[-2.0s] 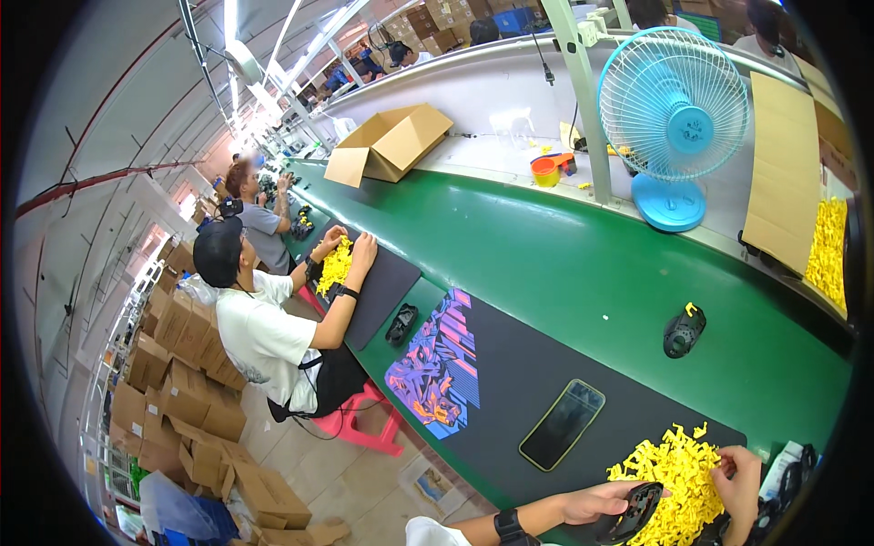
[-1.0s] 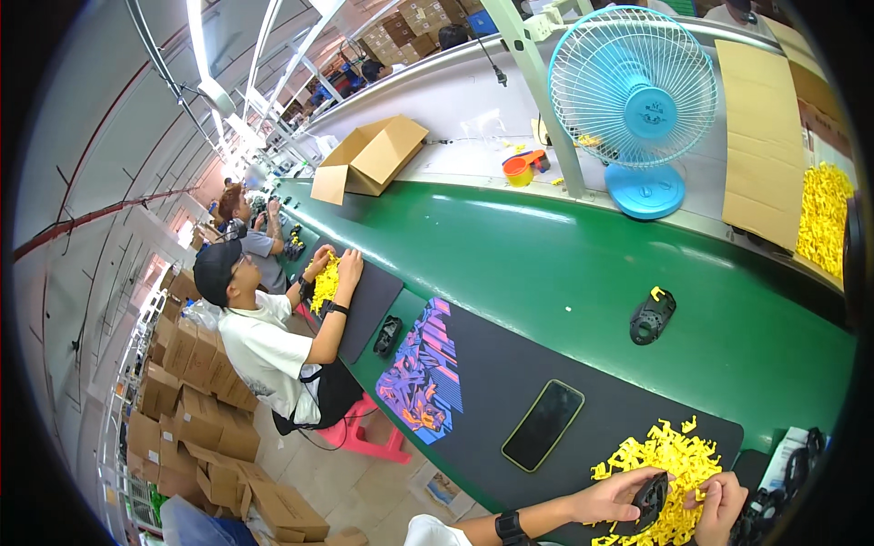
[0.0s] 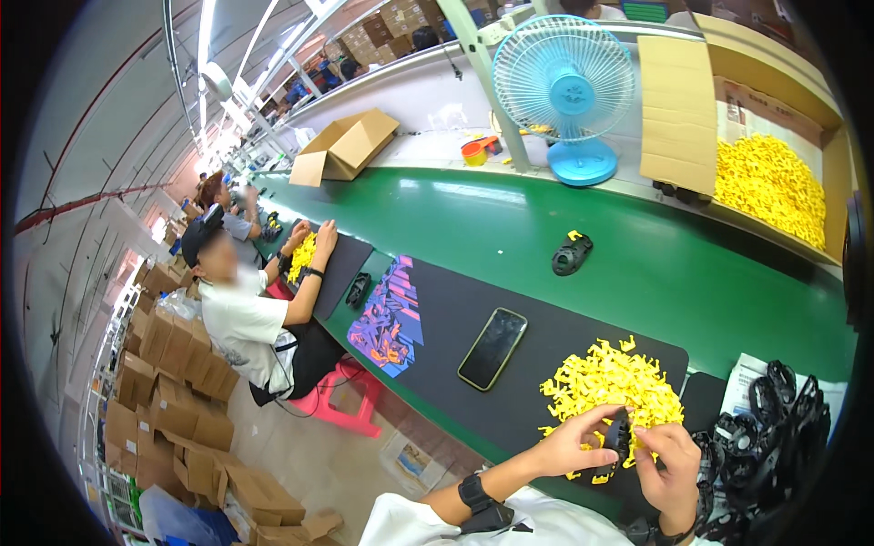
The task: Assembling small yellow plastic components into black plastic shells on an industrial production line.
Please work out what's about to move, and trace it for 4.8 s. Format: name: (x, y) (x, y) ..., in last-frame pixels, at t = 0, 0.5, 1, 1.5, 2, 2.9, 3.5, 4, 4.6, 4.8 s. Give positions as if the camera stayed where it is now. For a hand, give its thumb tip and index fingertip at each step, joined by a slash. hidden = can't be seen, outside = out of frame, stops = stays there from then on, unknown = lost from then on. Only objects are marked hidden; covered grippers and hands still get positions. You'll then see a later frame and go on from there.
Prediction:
black plastic shell: (617, 440) (592, 430) (591, 416) (593, 400) (607, 367) (618, 279) stops
black plastic shell: hidden (707, 460) (707, 460) (707, 460) (707, 460) (702, 463) (736, 444) (548, 396) (492, 405) (491, 407)
small yellow plastic clip: (638, 437) (613, 436) (584, 434) (592, 410) (570, 382) (617, 258) stops
left hand: (613, 455)/(626, 406) (592, 447)/(606, 394) (596, 445)/(618, 380) (599, 427)/(616, 369) (612, 388)/(610, 336) (616, 244)/(614, 238) (612, 390)/(618, 384) (553, 408)/(566, 375) (469, 395)/(526, 392) (467, 396)/(527, 396)
right hand: (643, 454)/(641, 433) outside (618, 448)/(621, 420) (616, 428)/(615, 395) (625, 417)/(635, 381) (710, 471)/(723, 460) (736, 469)/(743, 454) (572, 436)/(567, 431) (648, 357)/(643, 344) (656, 345)/(660, 338)

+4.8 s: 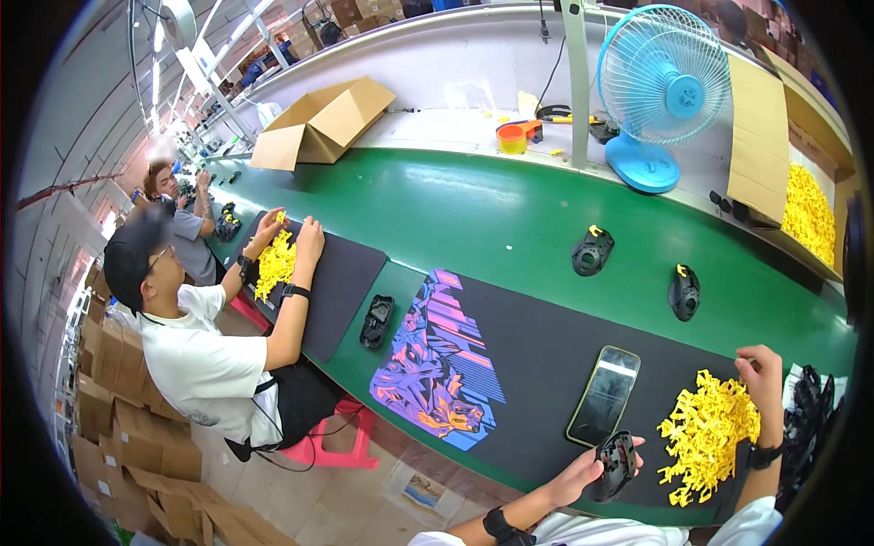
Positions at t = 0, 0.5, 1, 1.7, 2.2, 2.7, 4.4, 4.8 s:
black plastic shell: (615, 465) (676, 452) (739, 439) (766, 429) (773, 416) (786, 412) (783, 294) (783, 294)
black plastic shell: (789, 427) (789, 427) (789, 427) (789, 427) (789, 427) (789, 427) (645, 445) (659, 445)
small yellow plastic clip: (742, 360) (743, 427) (774, 436) (794, 428) (777, 421) (767, 421) (783, 278) (783, 278)
left hand: (600, 465)/(638, 440) (659, 488)/(669, 416) (707, 484)/(725, 409) (738, 472)/(744, 402) (738, 455)/(750, 387) (744, 421)/(762, 391) (672, 417)/(683, 411) (698, 417)/(703, 407)
right hand: (739, 364)/(742, 357) (705, 444)/(714, 428) (727, 468)/(740, 456) (755, 466)/(771, 445) (751, 456)/(767, 436) (742, 464)/(758, 441) (730, 427)/(731, 414) (735, 417)/(740, 405)

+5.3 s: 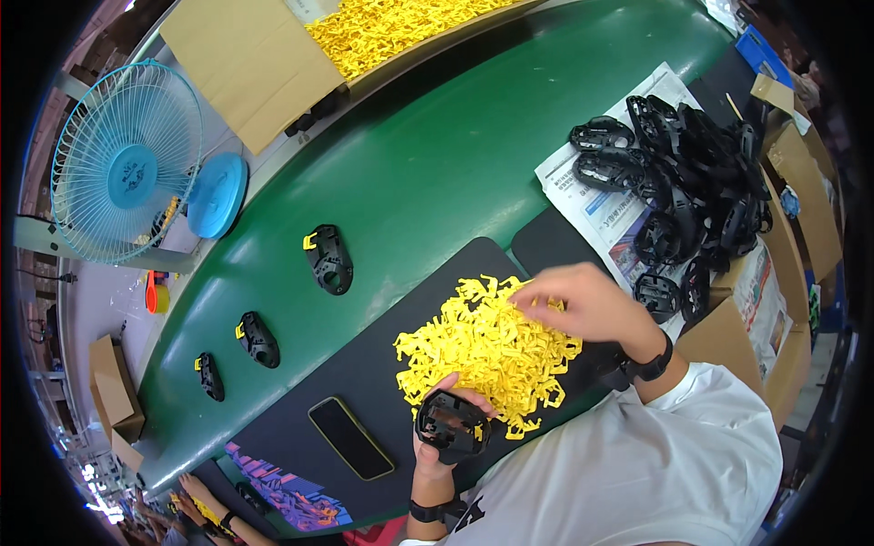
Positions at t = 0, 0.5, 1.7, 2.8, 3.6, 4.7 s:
black plastic shell: (452, 425) (453, 423) (465, 391) (332, 246) (380, 260) (380, 260)
black plastic shell: (657, 239) (657, 239) (657, 239) (656, 242) (443, 417) (476, 378)
small yellow plastic clip: hidden (516, 294) (498, 402) (305, 230) (361, 248) (361, 248)
left hand: (420, 448)/(452, 375) (421, 449)/(447, 371) (505, 416)/(437, 354) (318, 229)/(310, 221) (424, 482)/(406, 360) (511, 422)/(440, 330)
right hand: (530, 314)/(518, 299) (517, 302)/(523, 284) (511, 419)/(486, 419) (655, 275)/(654, 251) (532, 313)/(520, 302) (513, 410)/(504, 395)

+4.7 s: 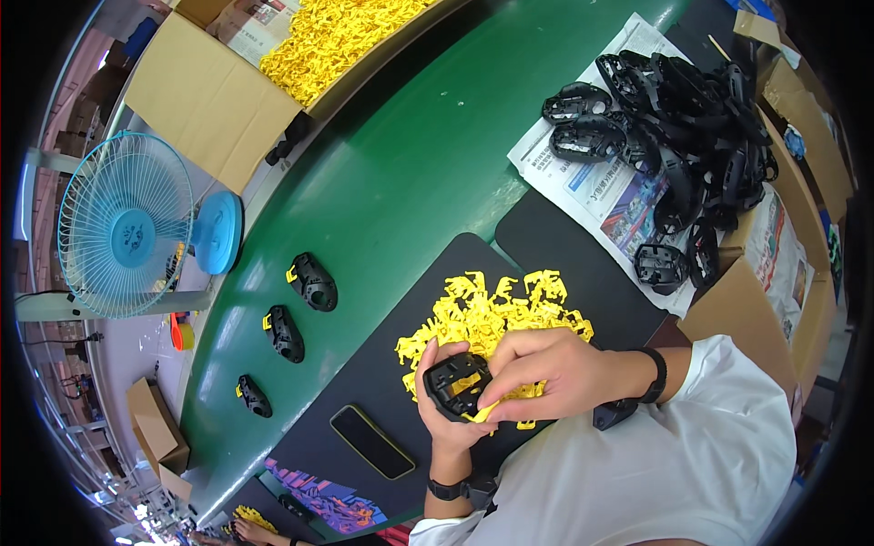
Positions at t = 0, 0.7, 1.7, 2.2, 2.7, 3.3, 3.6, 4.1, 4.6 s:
black plastic shell: (459, 386) (456, 385) (442, 382) (330, 265) (295, 296) stops
black plastic shell: (661, 266) (661, 266) (661, 266) (654, 264) (604, 271) (487, 404) (479, 402) (484, 379) (484, 378)
small yellow plastic clip: (483, 411) (472, 401) (448, 389) (301, 256) (278, 285) stops
small yellow plastic clip: hidden hidden hidden hidden hidden hidden (544, 280) (486, 386) (492, 398)
left hand: (500, 426)/(429, 338) (499, 415)/(423, 340) (480, 378)/(417, 345) (304, 247)/(325, 232) (370, 342)/(339, 313) (440, 411)/(481, 350) (453, 427)/(458, 349) (519, 417)/(451, 336) (527, 404)/(456, 338)
right hand: (500, 415)/(489, 400) (503, 406)/(476, 402) (519, 421)/(478, 407) (650, 293)/(644, 248) (600, 297)/(599, 252) (577, 306)/(566, 295) (567, 303)/(552, 284) (526, 404)/(501, 394) (526, 402)/(504, 400)

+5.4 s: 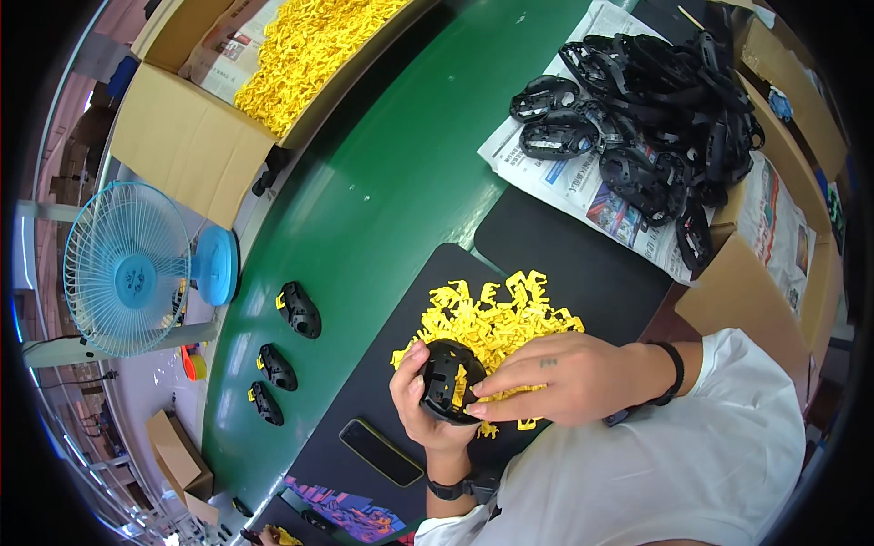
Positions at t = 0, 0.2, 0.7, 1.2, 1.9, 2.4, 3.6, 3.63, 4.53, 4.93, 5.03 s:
black plastic shell: (451, 381) (414, 344) (338, 263) (324, 282) stops
black plastic shell: (631, 177) (631, 177) (622, 173) (485, 432) (384, 367) (359, 385) (350, 375) (351, 374) (347, 365) (418, 183) (413, 209)
small yellow plastic clip: (460, 392) (422, 365) (309, 247) (303, 275) stops
small yellow plastic clip: hidden hidden hidden hidden (464, 313) (324, 410) (334, 408) (334, 407) (329, 392) (397, 171) (400, 185)
left hand: (488, 393)/(412, 375) (432, 348)/(365, 296) (311, 253)/(292, 247) (417, 409)/(492, 380) (351, 377)/(355, 331) (338, 393)/(334, 335) (406, 381)/(324, 344) (406, 380)/(324, 344) (368, 400)/(321, 324) (348, 346)/(325, 319) (346, 347)/(327, 323)
right hand: (518, 409)/(477, 417) (519, 413)/(468, 391) (628, 209)/(632, 159) (523, 414)/(474, 434) (497, 301)/(487, 290) (424, 346)/(394, 338) (402, 390)/(372, 390) (401, 389)/(371, 389) (402, 387)/(339, 374) (426, 216)/(420, 161) (444, 195)/(433, 139)

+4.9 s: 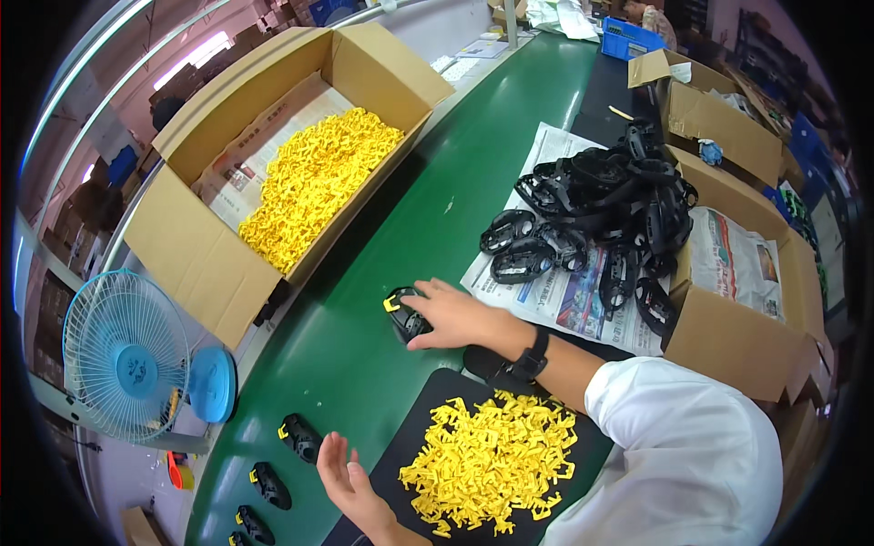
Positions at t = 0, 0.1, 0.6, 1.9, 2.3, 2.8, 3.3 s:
black plastic shell: (408, 314) (407, 335) stops
black plastic shell: (523, 261) (523, 261) (495, 250) (371, 472) (381, 447) (422, 464) (426, 467)
small yellow plastic clip: hidden hidden hidden (512, 375) (516, 356) (427, 475) (426, 480)
left hand: (353, 462)/(328, 439) (351, 462)/(330, 442) (370, 455)/(353, 432) (347, 494)/(344, 458) (356, 472)/(351, 429) (467, 491)/(407, 433) (486, 481)/(413, 438)
right hand: (415, 346)/(406, 297) (430, 325)/(416, 276) (495, 267)/(477, 247) (517, 379)/(512, 363) (522, 367)/(522, 345) (468, 472)/(434, 466) (481, 480)/(442, 480)

